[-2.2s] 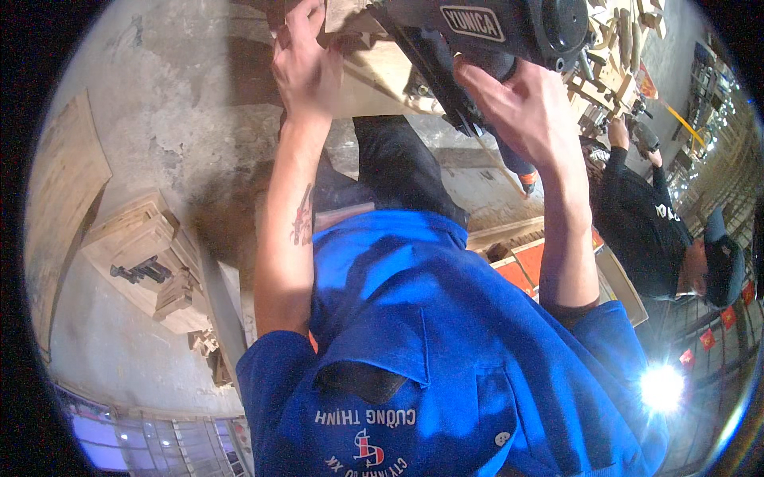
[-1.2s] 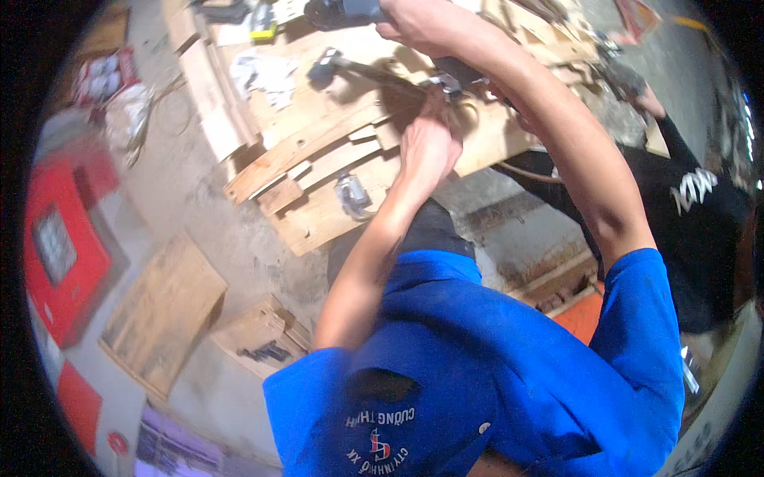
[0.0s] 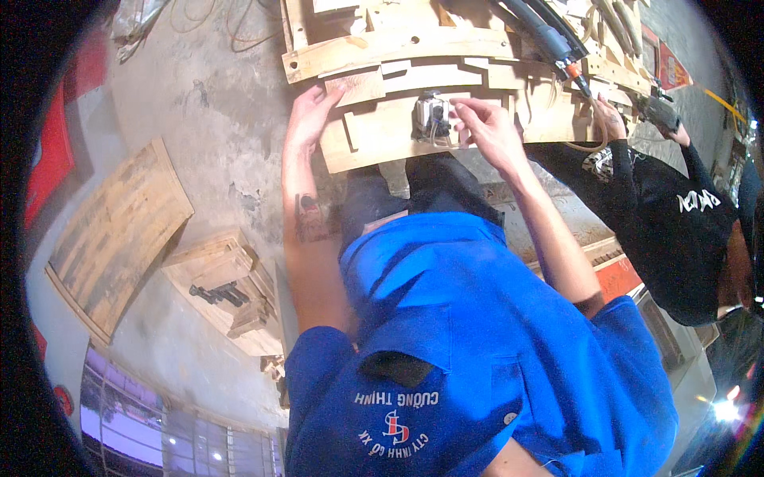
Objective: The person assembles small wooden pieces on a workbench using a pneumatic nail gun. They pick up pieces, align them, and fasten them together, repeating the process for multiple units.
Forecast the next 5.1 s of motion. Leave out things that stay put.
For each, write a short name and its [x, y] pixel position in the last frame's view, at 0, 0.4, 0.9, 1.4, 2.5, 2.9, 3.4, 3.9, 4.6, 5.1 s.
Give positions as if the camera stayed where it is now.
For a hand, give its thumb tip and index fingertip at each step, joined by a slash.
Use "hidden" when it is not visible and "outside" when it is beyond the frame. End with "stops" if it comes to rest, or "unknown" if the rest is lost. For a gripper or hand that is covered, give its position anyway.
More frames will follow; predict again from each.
curved wooden slat with attached end blocks: [418, 76] [419, 78] [414, 118] outside hidden hidden hidden outside stops
curved wooden slat: hidden hidden hidden hidden [201, 286] [212, 278] [289, 206] [430, 87] [435, 80] [423, 82]
left hand: [345, 83]/[342, 90] [340, 82]/[337, 89] [364, 185]/[322, 106] outside [250, 273]/[255, 282] [225, 253]/[233, 257] [278, 280]/[262, 242] [315, 113]/[303, 106] [325, 90]/[318, 95] [332, 88]/[321, 96]
right hand: [456, 106]/[452, 103] [463, 72]/[459, 85] [449, 101]/[440, 122] [511, 98]/[495, 70] [319, 171]/[328, 152] [288, 225]/[290, 211] [436, 154]/[414, 118] [489, 83]/[497, 85] [493, 86]/[497, 82] [568, 78]/[568, 72]

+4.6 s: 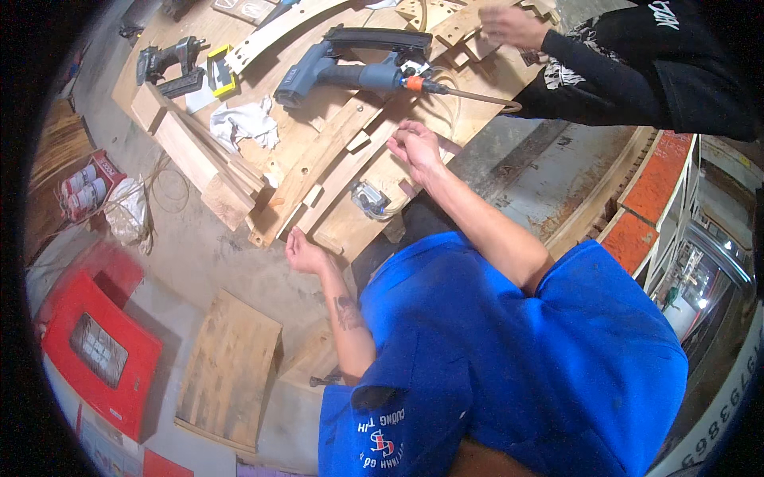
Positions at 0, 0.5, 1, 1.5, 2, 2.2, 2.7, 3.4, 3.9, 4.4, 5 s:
curved wooden slat: [349, 171] [349, 170] [349, 171] [346, 174] [334, 188] [328, 186] [348, 203] stops
small rectangular wooden block: [242, 8] [242, 8] [242, 8] [242, 8] [242, 8] [242, 8] [233, 5] [302, 177] [304, 173] [322, 241] [330, 250]
small rectangular wooden block: hidden outside outside outside outside outside outside [310, 141] [317, 147] stops
left hand: [293, 227]/[293, 230] [295, 224]/[295, 230] [295, 226]/[294, 232] [294, 225]/[294, 228] [299, 223]/[296, 226] [294, 236]/[291, 235] [361, 303]/[345, 306] [307, 261]/[292, 250] [337, 183]/[270, 169] [340, 261]/[285, 225] [344, 271]/[302, 256]
right hand: [393, 133]/[395, 124] [411, 102]/[409, 93] [401, 81]/[414, 40] [421, 76]/[418, 56] [391, 61]/[390, 23] [287, 16]/outside [248, 23]/outside [313, 189]/[274, 141] [360, 189]/[359, 129] [325, 246]/[311, 168] [349, 269]/[309, 190]

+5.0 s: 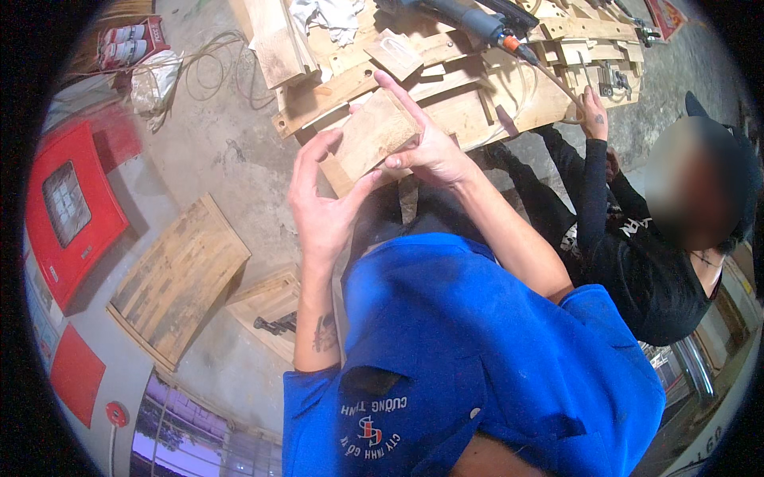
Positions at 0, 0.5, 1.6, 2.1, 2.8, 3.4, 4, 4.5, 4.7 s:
small rectangular wooden block: [369, 143] [371, 133] [386, 124] [373, 164] [371, 182] [457, 132] [491, 93] [462, 77] [462, 76]
left hand: [372, 175]/[337, 133] [366, 170]/[319, 126] [367, 183]/[324, 121] [368, 220]/[244, 150] [353, 187]/[336, 65] [443, 168]/[390, 72] [387, 163]/[378, 137] [380, 179]/[378, 167] [388, 179]/[388, 171]
right hand: [382, 170]/[375, 78] [374, 160]/[397, 62] [418, 163]/[472, 43] [431, 192]/[461, 34] [453, 217]/[445, 100] [468, 163]/[471, 121] [492, 103]/[480, 82] [474, 94]/[461, 78] [473, 94]/[463, 76]

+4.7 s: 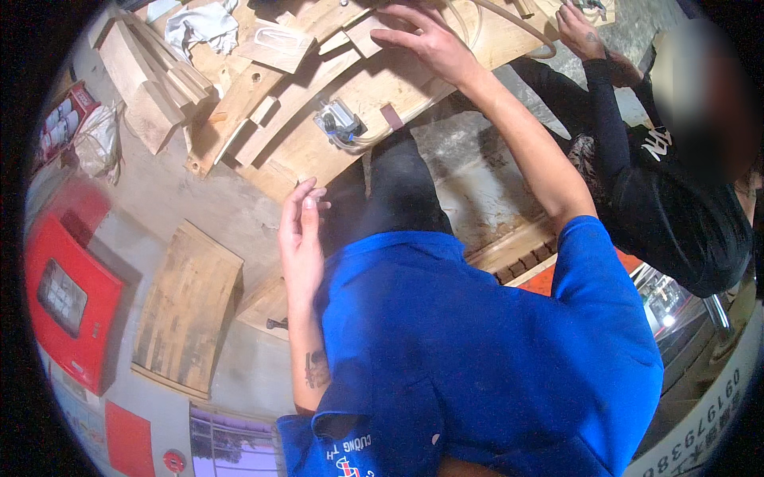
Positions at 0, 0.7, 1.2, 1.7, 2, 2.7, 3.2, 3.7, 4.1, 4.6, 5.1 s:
blue-grey Yunica pneumatic nail gun: outside outside outside outside outside [370, 27] [345, 32] [369, 37] [360, 47] [425, 23] [416, 16]
small rectangular wooden block: [372, 33] [382, 43] [385, 31] [387, 27] [383, 33] [369, 42] [368, 44] [371, 47] [371, 47] [371, 34] [371, 34]
left hand: [311, 196]/[313, 179] [375, 65]/[371, 32] [380, 60]/[373, 35] [383, 59]/[380, 46] [378, 60]/[377, 58] [379, 58]/[372, 59] [381, 60]/[374, 60] [375, 67]/[373, 67] [378, 68]/[372, 67] [454, 77]/[413, 31] [434, 69]/[404, 20]
right hand: [394, 50]/[376, 33] [401, 59]/[377, 39] outside outside outside [437, 40]/[444, 31] [413, 44]/[432, 43] [433, 57]/[446, 41] [428, 66]/[433, 43] [470, 63]/[467, 43] [461, 56]/[458, 39]

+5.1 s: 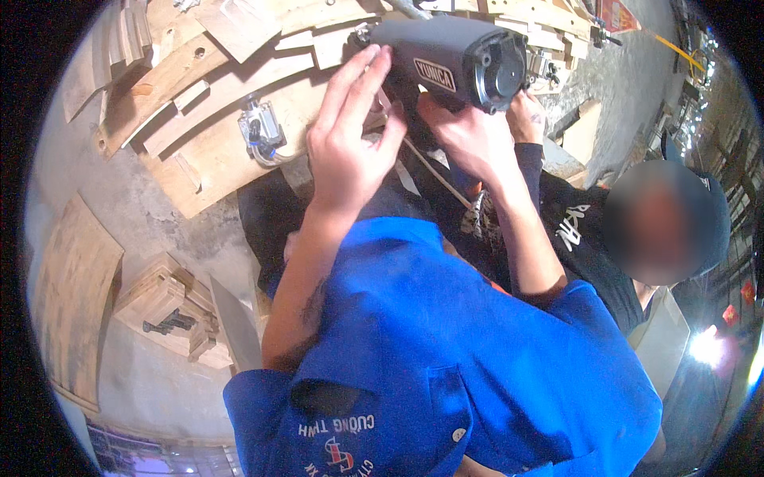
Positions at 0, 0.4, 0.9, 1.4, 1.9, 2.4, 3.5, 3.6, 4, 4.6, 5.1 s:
blue-grey Yunica pneumatic nail gun: [442, 78] [442, 76] [412, 62] [441, 114] [434, 118] [413, 123] [367, 165] [314, 162] [189, 136] [211, 143] [221, 138]
small rectangular wooden block: [242, 26] [242, 26] [242, 26] [248, 16] [147, 144] [162, 153] [167, 130] [168, 128] [160, 140] [170, 128] [168, 129]
left hand: [391, 109]/[393, 52] [392, 106]/[388, 52] [307, 98]/[291, 47] [271, 47]/outside [197, 153]/[102, 143] [208, 144]/[141, 174] [198, 134]/[170, 122] [199, 135]/[172, 121] [185, 136]/[164, 120] [194, 136]/[173, 117] [194, 137]/[172, 119]
right hand: [423, 104]/[426, 85] [423, 103]/[422, 75] [409, 101]/[412, 79] [432, 146]/[435, 130] [422, 153]/[418, 128] [402, 159]/[399, 122] [347, 215]/[359, 168] [302, 216]/[306, 169] [178, 176]/[219, 148] [199, 168]/[216, 165] [203, 166]/[217, 157]

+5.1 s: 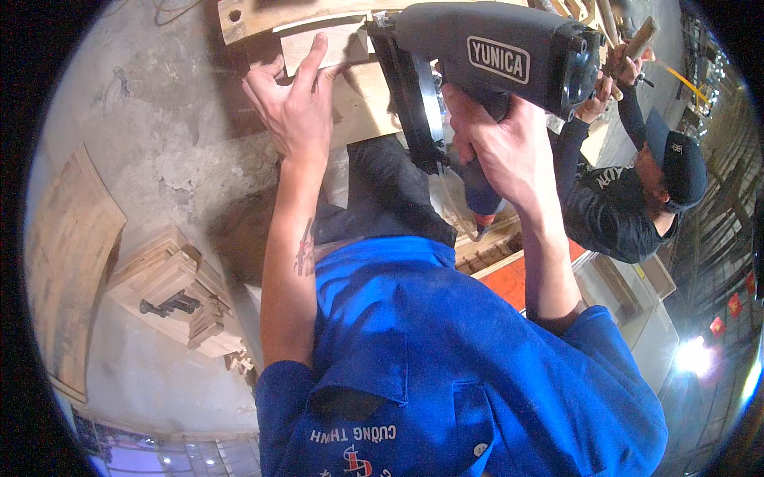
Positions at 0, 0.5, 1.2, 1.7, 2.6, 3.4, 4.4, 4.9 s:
blue-grey Yunica pneumatic nail gun: [483, 81] [474, 84] [493, 90] [463, 95] [453, 90] [434, 88] [428, 75] [606, 151]
small rectangular wooden block: [323, 48] [323, 48] [327, 47] [326, 47] [324, 49] [311, 53] [305, 53] [347, 45]
left hand: [331, 73]/[329, 39] [327, 75]/[329, 40] [334, 70]/[331, 38] [335, 68]/[331, 39] [331, 72]/[331, 39] [311, 61]/[290, 42] [304, 65]/[287, 45] [432, 60]/[430, 18]
right hand: [449, 95]/[451, 94] [442, 92]/[446, 108] [456, 104]/[456, 91] [442, 122]/[441, 102] [426, 119]/[431, 97] [408, 113]/[424, 107] [403, 109]/[409, 84] [602, 183]/[586, 166]

